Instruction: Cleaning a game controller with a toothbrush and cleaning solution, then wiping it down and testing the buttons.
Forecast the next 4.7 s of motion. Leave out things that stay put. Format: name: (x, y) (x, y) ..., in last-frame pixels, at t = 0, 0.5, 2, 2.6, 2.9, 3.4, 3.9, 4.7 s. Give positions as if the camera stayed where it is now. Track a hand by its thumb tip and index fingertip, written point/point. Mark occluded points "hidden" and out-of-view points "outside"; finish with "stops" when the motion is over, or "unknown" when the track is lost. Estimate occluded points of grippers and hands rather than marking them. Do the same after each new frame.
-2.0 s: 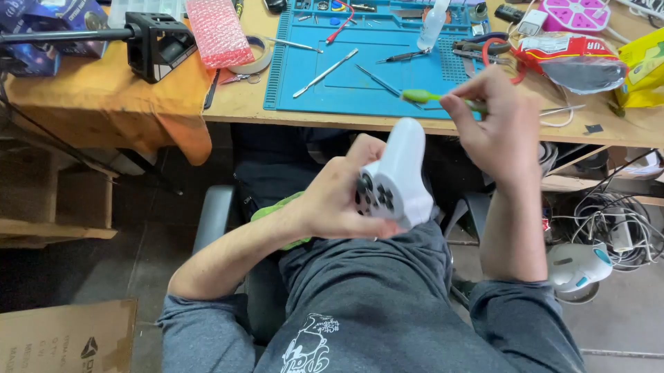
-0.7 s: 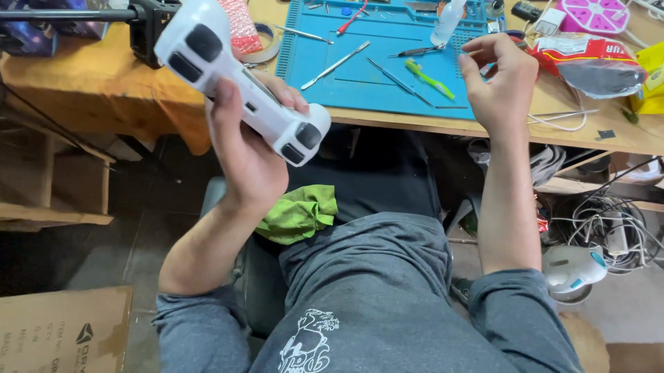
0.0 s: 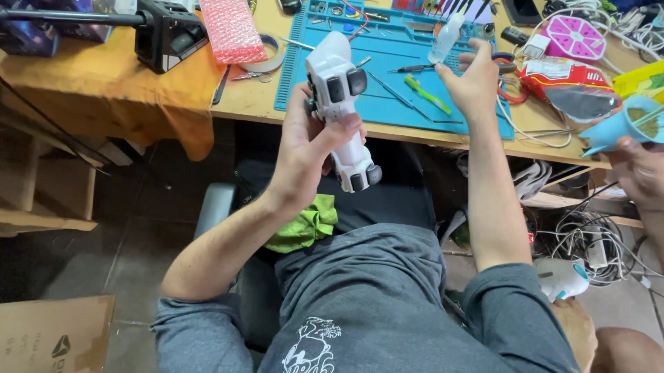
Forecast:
white game controller: (342, 116) (348, 120) (379, 147) (386, 153) (386, 153) (385, 153) (385, 153) (387, 158)
clear needle-tip squeeze bottle: (446, 38) (448, 32) (516, 107) (494, 125) (494, 126) (495, 125) (497, 126) (507, 120)
left hand: (355, 120)/(337, 97) (363, 129)/(343, 99) (392, 151)/(378, 129) (399, 162)/(383, 135) (400, 162)/(384, 134) (398, 161)/(382, 134) (397, 159)/(385, 136) (384, 135)/(393, 151)
right hand: (437, 64)/(471, 41) (429, 43)/(456, 30) (558, 105)/(497, 99) (508, 127)/(473, 128) (504, 129)/(474, 129) (505, 129)/(476, 128) (510, 131)/(475, 128) (521, 128)/(481, 117)

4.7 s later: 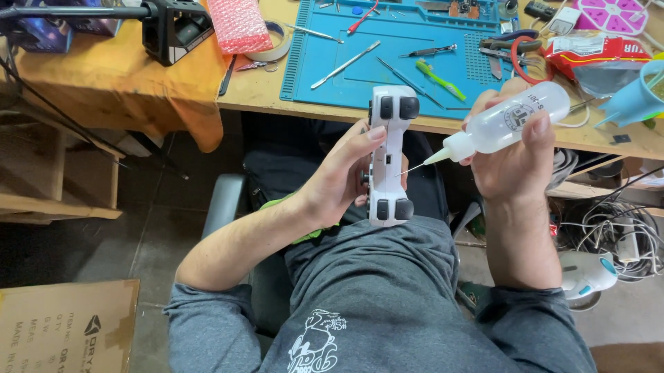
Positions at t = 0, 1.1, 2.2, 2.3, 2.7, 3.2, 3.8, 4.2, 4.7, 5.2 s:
white game controller: (389, 155) (386, 152) (351, 121) (344, 121) (325, 125) (353, 133) (372, 149) (374, 156) (376, 151) (386, 156)
clear needle-tip squeeze bottle: (510, 119) (522, 126) (464, 55) (457, 63) stops
green cleaning cloth: (301, 230) (301, 230) (301, 230) (301, 230) (278, 229) (287, 243) (369, 190) (333, 242) (340, 245) (330, 248)
left hand: (385, 131)/(397, 147) (378, 124)/(391, 142) (343, 105)/(358, 117) (332, 105)/(354, 117) (304, 102)/(341, 111) (345, 119)/(359, 118) (375, 131)/(376, 128) (388, 142)/(378, 139) (388, 143)/(373, 136) (406, 162)/(389, 140)
right hand: (538, 122)/(494, 109) (523, 143)/(529, 108) (462, 64)/(489, 42) (463, 57)/(514, 16) (336, 198)/(335, 207) (339, 194)/(336, 183) (401, 224)/(416, 210) (407, 188)/(418, 181) (385, 189)/(393, 176) (380, 201)/(404, 104)

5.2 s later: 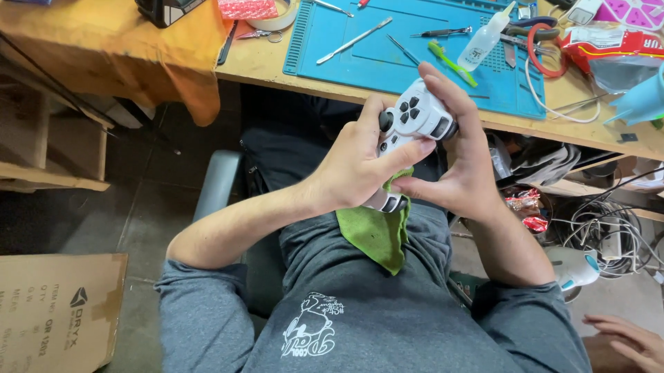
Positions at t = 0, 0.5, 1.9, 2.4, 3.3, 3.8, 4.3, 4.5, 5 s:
white game controller: (405, 137) (410, 142) (416, 152) (412, 150) (408, 155) (406, 159) (405, 155) stops
green cleaning cloth: (376, 230) (410, 223) (448, 207) (447, 213) (417, 229) (421, 228) (461, 204) (452, 201) (454, 206)
left hand: (426, 144)/(406, 120) (426, 145)/(409, 127) (428, 159)/(409, 134) (421, 148)/(407, 129) (407, 123)/(400, 138) (408, 122)/(403, 141) (404, 115)/(397, 134) (407, 120)/(399, 137) (407, 120)/(398, 135)
right hand: (395, 184)/(430, 80) (394, 185)/(434, 89) (409, 207)/(426, 97) (406, 184)/(424, 86) (424, 151)/(426, 86) (421, 142)/(422, 95) (424, 132)/(422, 94) (417, 136)/(423, 98) (424, 142)/(426, 96)

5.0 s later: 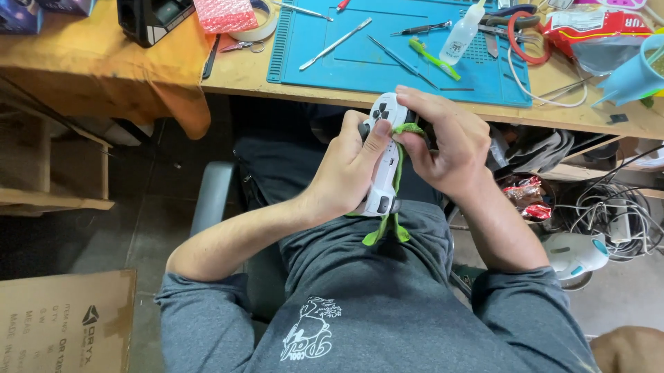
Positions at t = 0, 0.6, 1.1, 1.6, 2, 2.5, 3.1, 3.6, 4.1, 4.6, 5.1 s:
white game controller: (385, 153) (388, 150) (390, 146) (393, 146) (394, 146) (391, 149) (389, 155) (378, 148) (363, 122) (349, 112) (352, 116)
green cleaning cloth: (393, 207) (371, 224) (373, 222) (375, 223) (367, 227) (365, 232) (367, 244) (372, 234) (373, 213) (373, 198) (367, 198)
left hand: (384, 121)/(380, 135) (386, 130)/(376, 133) (394, 137)/(375, 132) (399, 144)/(378, 137) (396, 143)/(377, 135) (392, 142)/(377, 136) (369, 168)/(381, 136) (346, 133)/(376, 120) (373, 101)/(374, 113) (379, 109)/(353, 106) (377, 105)/(355, 108)
right hand: (401, 141)/(400, 96) (387, 195)/(396, 102) (385, 182)/(398, 105) (376, 201)/(409, 112) (383, 202)/(407, 112) (394, 203)/(410, 104) (399, 211)/(397, 174) (387, 194)/(392, 178) (387, 174)/(392, 159) (367, 179)/(386, 138) (384, 163)/(375, 144)

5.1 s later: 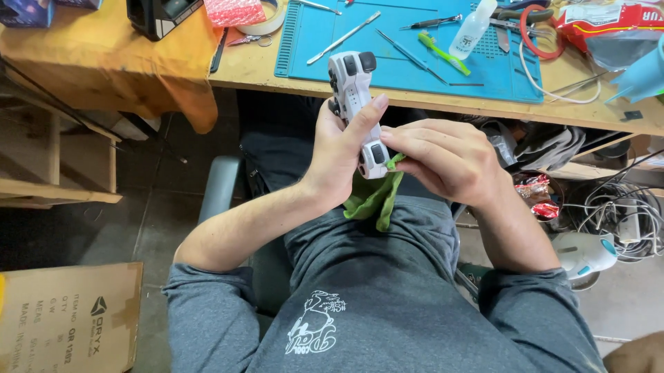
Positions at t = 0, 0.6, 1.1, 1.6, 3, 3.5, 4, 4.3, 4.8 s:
white game controller: (359, 112) (351, 107) (357, 114) (352, 105) (348, 104) (349, 110) (348, 117) (341, 115) (353, 128)
green cleaning cloth: (373, 195) (370, 198) (371, 203) (372, 201) (366, 203) (365, 210) (361, 215) (364, 212) (360, 219)
left hand: (384, 101)/(362, 104) (376, 91)/(353, 99) (385, 108)/(358, 104) (381, 109)/(349, 97) (375, 106)/(345, 96) (385, 120)/(350, 106) (370, 135)/(352, 101) (335, 111)/(365, 81) (341, 145)/(377, 90)
right hand: (391, 160)/(382, 141) (364, 173)/(374, 131) (377, 179)/(391, 147) (379, 179)/(384, 154) (379, 176)/(379, 150) (371, 199)/(387, 157) (379, 199)/(380, 166) (371, 190)/(382, 158) (367, 217)/(392, 172)

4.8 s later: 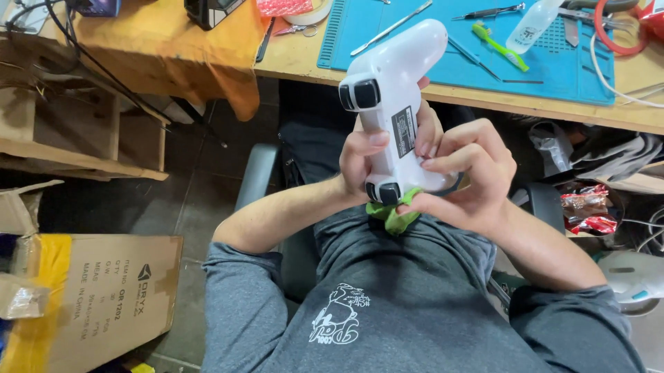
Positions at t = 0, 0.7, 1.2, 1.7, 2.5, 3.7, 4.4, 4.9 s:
white game controller: (398, 119) (387, 123) (371, 120) (362, 98) (371, 101) (380, 107) (379, 92) (375, 109)
green cleaning cloth: (396, 213) (397, 212) (398, 207) (396, 196) (405, 183) (406, 184) (408, 193) (408, 186)
left hand: (384, 136)/(427, 80) (379, 170)/(429, 139) (356, 153)/(395, 65) (350, 118)/(391, 51) (390, 110)/(397, 64) (395, 114)/(406, 70) (393, 99)/(412, 57) (404, 127)/(425, 109)
right hand: (404, 212)/(434, 168) (399, 197)/(436, 142) (407, 176)/(428, 134) (438, 149)/(426, 121) (446, 140)/(439, 111) (457, 124)/(442, 112) (454, 160)/(438, 132) (461, 135)/(442, 115)

